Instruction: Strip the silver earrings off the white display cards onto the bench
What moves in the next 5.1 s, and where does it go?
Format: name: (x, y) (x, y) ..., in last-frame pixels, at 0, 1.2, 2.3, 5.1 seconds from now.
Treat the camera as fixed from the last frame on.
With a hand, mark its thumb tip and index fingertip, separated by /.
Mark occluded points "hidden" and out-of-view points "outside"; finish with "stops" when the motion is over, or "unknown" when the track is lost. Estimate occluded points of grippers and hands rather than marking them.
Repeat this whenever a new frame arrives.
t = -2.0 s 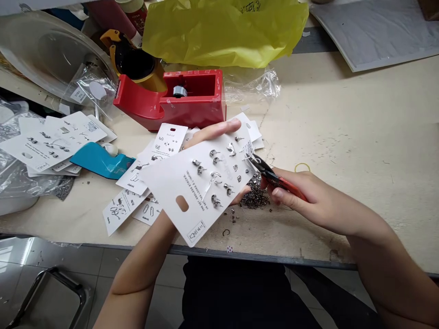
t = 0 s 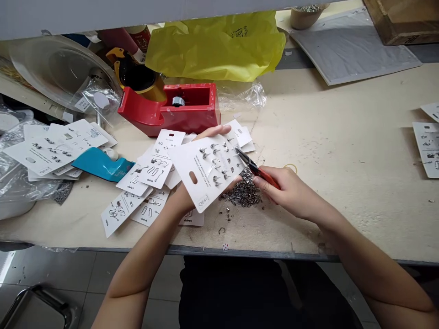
red-handled cutters: (258, 171) (258, 171) (259, 172) (338, 99)
white earring card: (207, 168) (209, 177) (211, 176) hidden
left hand: (242, 182)/(226, 129) (243, 188)/(237, 133) (245, 187)/(236, 134) unknown
right hand: (247, 178)/(267, 190) (252, 180)/(265, 194) (250, 177)/(260, 191) (331, 104)/(326, 100)

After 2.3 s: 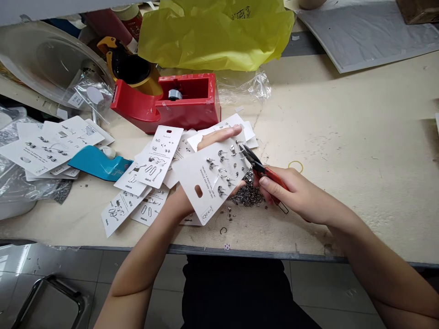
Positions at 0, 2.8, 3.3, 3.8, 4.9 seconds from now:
red-handled cutters: (263, 171) (351, 88) (414, 82) outside (341, 139)
white earring card: hidden outside outside outside (249, 162)
right hand: (253, 177)/(264, 190) (343, 94)/(337, 90) unknown

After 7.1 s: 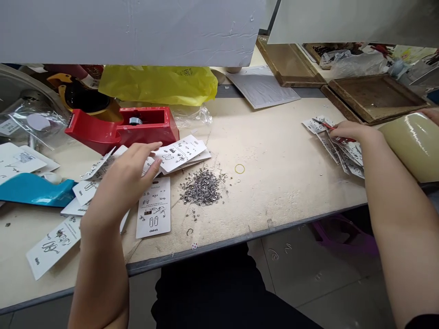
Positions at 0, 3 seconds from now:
red-handled cutters: (336, 133) (208, 182)
left hand: (161, 160)/(162, 144) (182, 184)/(196, 157)
right hand: (323, 137)/(328, 137) (196, 193)/(213, 199)

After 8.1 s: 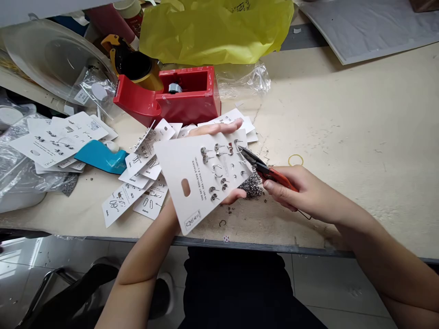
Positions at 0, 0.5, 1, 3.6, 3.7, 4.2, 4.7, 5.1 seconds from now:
red-handled cutters: (266, 172) (271, 171) (291, 141) (343, 106) (333, 106) (342, 120) (324, 141) (308, 149)
white earring card: hidden (196, 171) (40, 51) hidden hidden hidden hidden hidden
white earring card: hidden hidden hidden (65, 137) (54, 135) (146, 131) (262, 146) (252, 162)
right hand: (255, 186)/(279, 194) (263, 183)/(276, 190) (279, 150)/(282, 157) (327, 114)/(318, 130) (326, 113)/(317, 133) (297, 140)/(303, 140) (281, 168)/(269, 145) (277, 183)/(258, 141)

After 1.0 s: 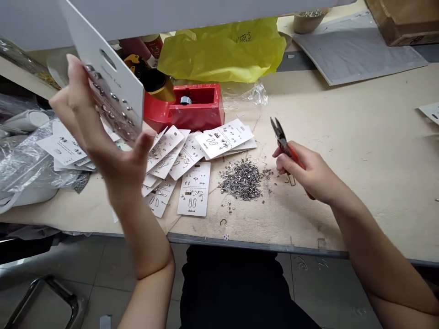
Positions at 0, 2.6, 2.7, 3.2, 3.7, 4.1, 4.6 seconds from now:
red-handled cutters: (285, 147) (329, 120) (321, 119) (325, 131) (309, 147) (297, 152) (349, 152)
white earring card: hidden (85, 139) (77, 136) (165, 135) (260, 150) (251, 163) (229, 152)
left hand: (165, 142)/(100, 67) (67, 155)/(66, 153) (55, 153)/(51, 153) (121, 134)/(121, 134) (251, 153)/(244, 122) (262, 205)/(277, 149) (261, 199)/(258, 128)
right hand: (275, 155)/(277, 162) (316, 125)/(310, 140) (316, 125)/(309, 142) (289, 146)/(295, 147) (275, 168)/(265, 150) (271, 181)/(256, 146) (298, 176)/(295, 169)

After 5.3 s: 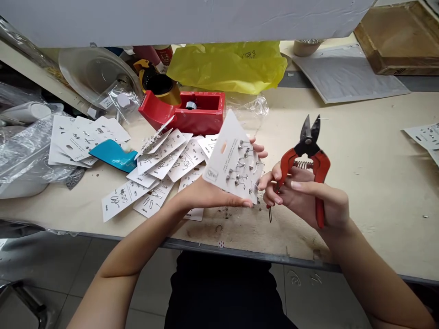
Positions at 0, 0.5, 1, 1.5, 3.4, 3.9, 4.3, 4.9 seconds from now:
red-handled cutters: (306, 159) (274, 180) (272, 181) (287, 176) (291, 166) (288, 180) (288, 188) (306, 170)
white earring card: (235, 161) (224, 146) (232, 151) (230, 148) (247, 164) (245, 154) (247, 153) (258, 168)
left hand: (259, 208)/(261, 146) (236, 183)/(248, 136) (246, 183)/(253, 144) (233, 170)/(251, 136) (260, 187)/(254, 149) (243, 158)/(258, 160) (249, 172)/(263, 156) (257, 198)/(268, 161)
right hand: (289, 183)/(281, 181) (284, 175)/(280, 175) (283, 179)/(279, 181) (280, 181)/(280, 181) (282, 177)/(263, 173) (275, 189)/(266, 176) (271, 198)/(262, 182) (289, 186)/(274, 175)

